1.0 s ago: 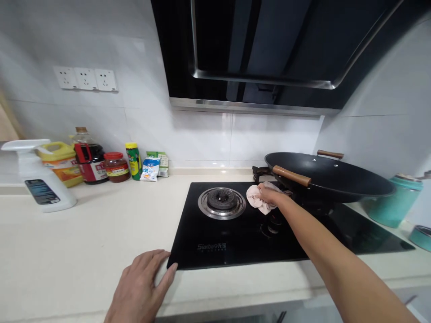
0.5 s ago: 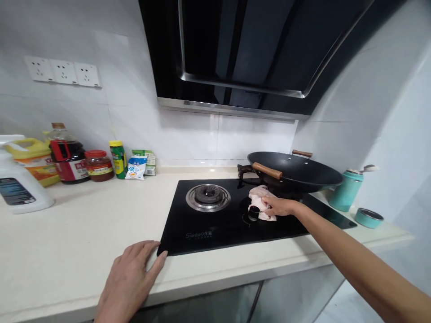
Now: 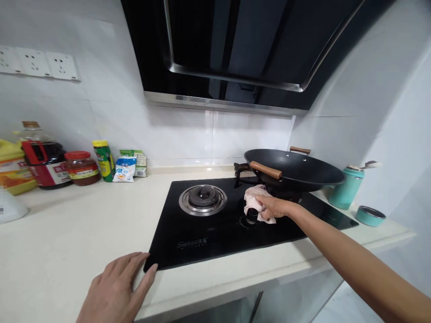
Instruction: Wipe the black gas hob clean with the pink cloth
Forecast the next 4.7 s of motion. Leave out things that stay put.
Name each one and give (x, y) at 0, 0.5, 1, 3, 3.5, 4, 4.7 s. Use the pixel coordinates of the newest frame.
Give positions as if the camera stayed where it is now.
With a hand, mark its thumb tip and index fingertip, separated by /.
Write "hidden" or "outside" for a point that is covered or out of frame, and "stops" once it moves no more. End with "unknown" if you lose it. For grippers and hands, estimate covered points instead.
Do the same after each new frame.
pink cloth: (259, 204) (236, 193) (223, 222) (243, 203) (250, 204) (258, 204) (233, 193)
right hand: (264, 218)/(259, 207) (234, 203)/(230, 194) (213, 240)/(220, 227) (237, 209)/(243, 200) unknown

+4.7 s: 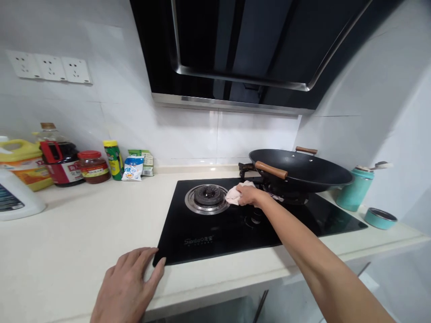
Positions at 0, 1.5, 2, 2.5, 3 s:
pink cloth: (238, 193) (332, 219) (331, 237) (193, 285) (208, 317)
right hand: (240, 205)/(236, 195) (320, 211)/(328, 208) (327, 231)/(338, 226) (186, 299)/(197, 263) (217, 308)/(206, 305)

